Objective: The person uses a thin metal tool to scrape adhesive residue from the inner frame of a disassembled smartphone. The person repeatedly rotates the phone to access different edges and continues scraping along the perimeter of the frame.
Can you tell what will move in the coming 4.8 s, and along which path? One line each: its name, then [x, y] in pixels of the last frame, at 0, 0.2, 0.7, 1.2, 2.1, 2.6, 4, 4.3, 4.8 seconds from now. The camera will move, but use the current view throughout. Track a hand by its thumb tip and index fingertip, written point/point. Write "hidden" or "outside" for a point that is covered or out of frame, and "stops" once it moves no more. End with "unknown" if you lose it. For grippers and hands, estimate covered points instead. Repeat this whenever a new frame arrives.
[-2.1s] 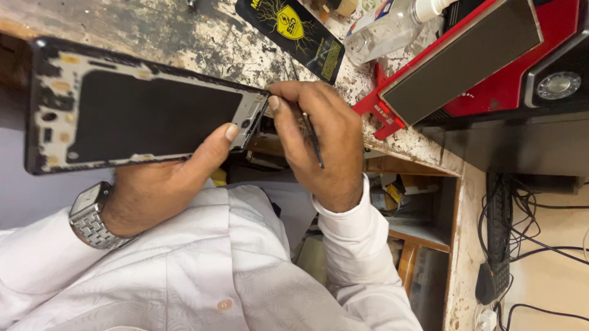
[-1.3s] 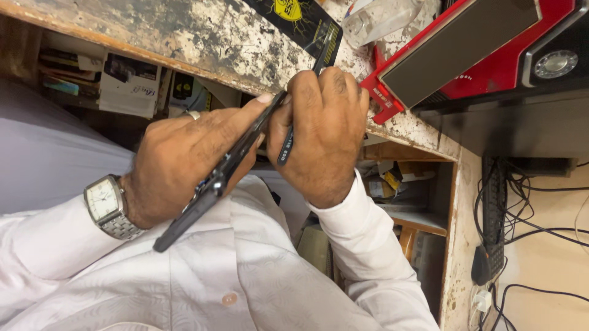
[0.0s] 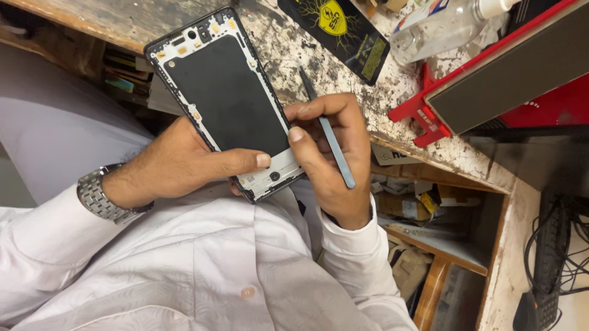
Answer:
disassembled smartphone frame: [228, 103] [232, 107] [254, 97] [257, 105] [198, 99] [195, 98] [195, 101] stops
thin black metal tweezers: [327, 127] [324, 125] [338, 133] [337, 145] [304, 142] [278, 149] [258, 122] [255, 122] [261, 127]
left hand: [261, 163]/[271, 143] [263, 166]/[272, 145] [253, 134]/[262, 139] [249, 125]/[266, 129] [221, 100]/[221, 85] [224, 102]/[228, 92] [219, 104]/[227, 95] [219, 107]/[229, 97] [221, 109]/[228, 100]
right hand: [296, 132]/[310, 112] [292, 135]/[309, 113] [303, 135]/[326, 120] [298, 146]/[324, 128] [284, 129]/[289, 113] [258, 127]/[260, 109] [236, 95]/[234, 74] [234, 102]/[227, 78] [239, 106]/[239, 88]

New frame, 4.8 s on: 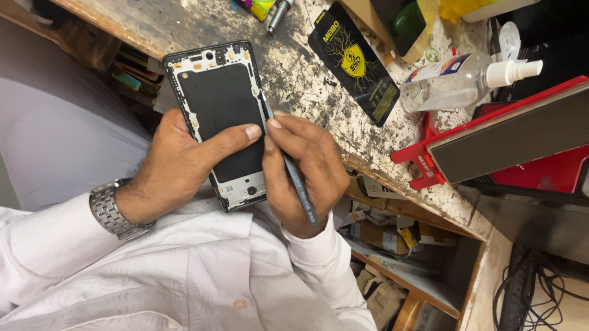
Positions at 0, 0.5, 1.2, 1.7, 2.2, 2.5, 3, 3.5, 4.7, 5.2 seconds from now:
disassembled smartphone frame: [224, 124] [221, 133] [252, 177] [246, 187] [251, 192] [250, 192] [253, 193] [258, 180] [249, 195] [263, 115]
thin black metal tweezers: [288, 161] [336, 157] [339, 141] [345, 132] [346, 132] [341, 137] [337, 143] [365, 160] [339, 168] [363, 154]
left hand: [247, 134]/[255, 126] [245, 141]/[253, 127] [266, 191]/[274, 180] [266, 199]/[273, 190] [270, 208]/[273, 202] [272, 206]/[267, 196] [272, 202]/[275, 199] [246, 140]/[300, 178] [248, 151]/[280, 198] [236, 161]/[260, 133]
right hand: [269, 137]/[275, 123] [318, 129]/[312, 113] [306, 123]/[322, 120] [311, 123]/[326, 115] [300, 132]/[321, 125] [305, 140]/[319, 129] [301, 142]/[313, 131] [337, 144]/[357, 138] [300, 150]/[314, 146] [345, 132]/[363, 128]

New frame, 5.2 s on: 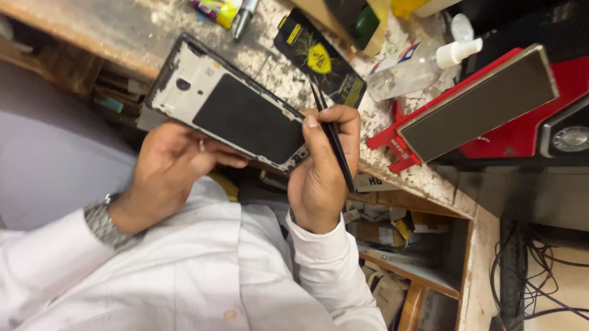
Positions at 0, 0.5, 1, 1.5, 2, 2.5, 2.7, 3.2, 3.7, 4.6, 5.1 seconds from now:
disassembled smartphone frame: [232, 109] [208, 120] [206, 123] [208, 120] [208, 121] [207, 119] stops
thin black metal tweezers: [332, 136] [308, 144] [300, 141] [286, 133] [282, 133] [282, 131] [276, 129] [282, 132] [282, 132] [275, 135] [276, 142]
left hand: [209, 152]/[233, 128] [217, 135]/[218, 126] [223, 136]/[224, 126] [224, 133]/[226, 122] [227, 135]/[227, 124] [225, 133]/[226, 120] [226, 135]/[226, 123] stops
right hand: [313, 117]/[329, 112] [300, 134]/[304, 110] [274, 132]/[283, 118] [270, 124]/[281, 122] [265, 122]/[278, 120] [265, 121]/[279, 121] [258, 118]/[273, 118] [264, 123]/[278, 121] [263, 125]/[278, 124] [255, 126]/[269, 123] [256, 130]/[268, 129]

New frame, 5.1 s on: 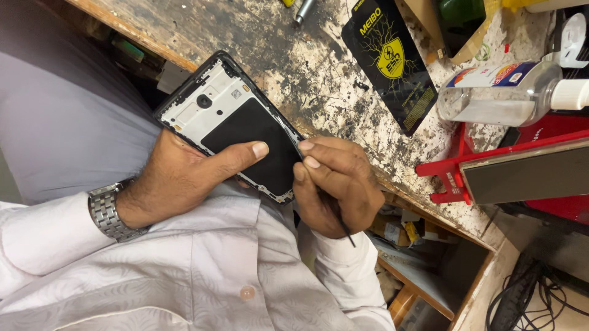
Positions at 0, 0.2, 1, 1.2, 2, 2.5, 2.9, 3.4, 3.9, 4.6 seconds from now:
disassembled smartphone frame: [235, 128] [233, 125] [233, 127] [233, 127] [233, 129] [232, 130] [233, 133] [229, 131] [229, 135] [229, 146]
thin black metal tweezers: [317, 181] [311, 173] [315, 176] [303, 173] [319, 179] [304, 173] [306, 177] [304, 173] [311, 177] [355, 198]
left hand: [257, 151]/[263, 136] [257, 148]/[261, 133] [254, 150]/[259, 133] [255, 150]/[260, 133] [253, 151]/[258, 133] [253, 151]/[260, 133] [254, 155]/[260, 137] [249, 152]/[257, 133] [248, 154]/[254, 134] [246, 163]/[248, 143]
right hand: [296, 158]/[311, 165] [290, 157]/[305, 161] [294, 156]/[310, 163] [281, 154]/[297, 159] [294, 151]/[309, 154] [282, 153]/[298, 153] [280, 154]/[297, 155] [282, 152]/[298, 153] [286, 156]/[298, 147] [331, 155]/[331, 129]

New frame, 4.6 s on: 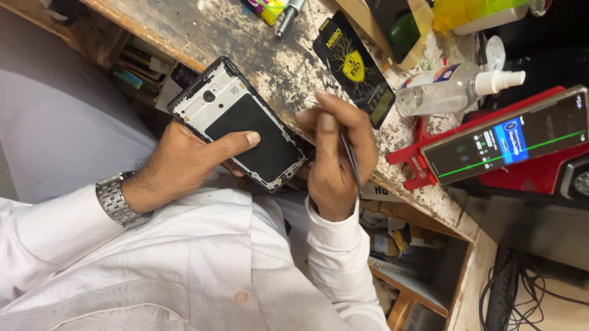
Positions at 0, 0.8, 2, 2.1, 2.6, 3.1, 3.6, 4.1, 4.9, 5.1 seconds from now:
disassembled smartphone frame: [238, 125] [245, 139] [244, 146] [243, 145] [272, 130] [264, 116] [265, 125] [267, 130] [261, 131] [261, 133]
thin black metal tweezers: [347, 147] [306, 131] [348, 115] [354, 116] [380, 109] [398, 145] [324, 107] [334, 108] [392, 105] [368, 90]
left hand: [253, 138]/[253, 123] [262, 159]/[264, 141] [255, 160]/[261, 150] [256, 162]/[262, 150] [284, 152]/[296, 128] [272, 128]/[281, 99] [276, 147]/[284, 127] [278, 153]/[284, 133] [273, 152]/[288, 110] [274, 152]/[293, 108]
right hand: [325, 112]/[323, 93] [291, 113]/[291, 121] [340, 105]/[331, 84] [348, 104]/[332, 93] [400, 101]/[358, 101] [385, 116]/[384, 91] [300, 91]/[310, 86] [313, 92]/[317, 96] [378, 71]/[372, 86] [348, 79]/[348, 76]

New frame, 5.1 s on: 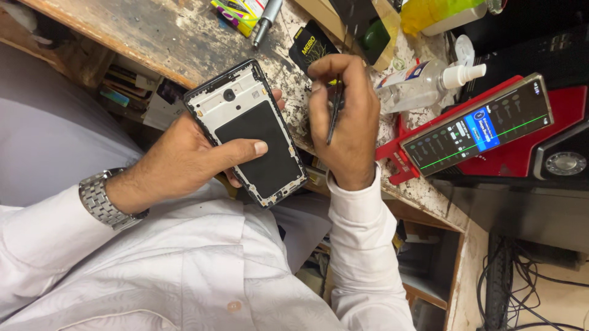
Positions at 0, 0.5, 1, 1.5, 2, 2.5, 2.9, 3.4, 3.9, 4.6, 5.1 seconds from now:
disassembled smartphone frame: [246, 134] [248, 137] [244, 131] [250, 136] [249, 149] [250, 153] [251, 157] [252, 160] [248, 154] [251, 156] [255, 172]
thin black metal tweezers: [341, 85] [330, 97] [311, 122] [344, 106] [319, 116] [315, 113] [312, 117] [314, 119] [324, 116] [332, 116] [372, 101]
left hand: [259, 150]/[274, 108] [258, 150]/[270, 117] [261, 146]/[271, 122] [262, 151]/[273, 127] [259, 162]/[269, 135] [259, 163]/[267, 146] [261, 167]/[267, 151] [261, 171]/[267, 155] [260, 167]/[267, 150] [263, 169]/[270, 153] [266, 178]/[288, 154]
right hand: [320, 76]/[321, 74] [298, 96]/[306, 86] [298, 113]/[300, 114] [312, 106]/[332, 98] [285, 110]/[302, 106] [282, 98]/[300, 103] [281, 105]/[301, 109] [280, 106]/[300, 112] [284, 107]/[309, 104] [298, 106]/[322, 108] [346, 79]/[365, 84]

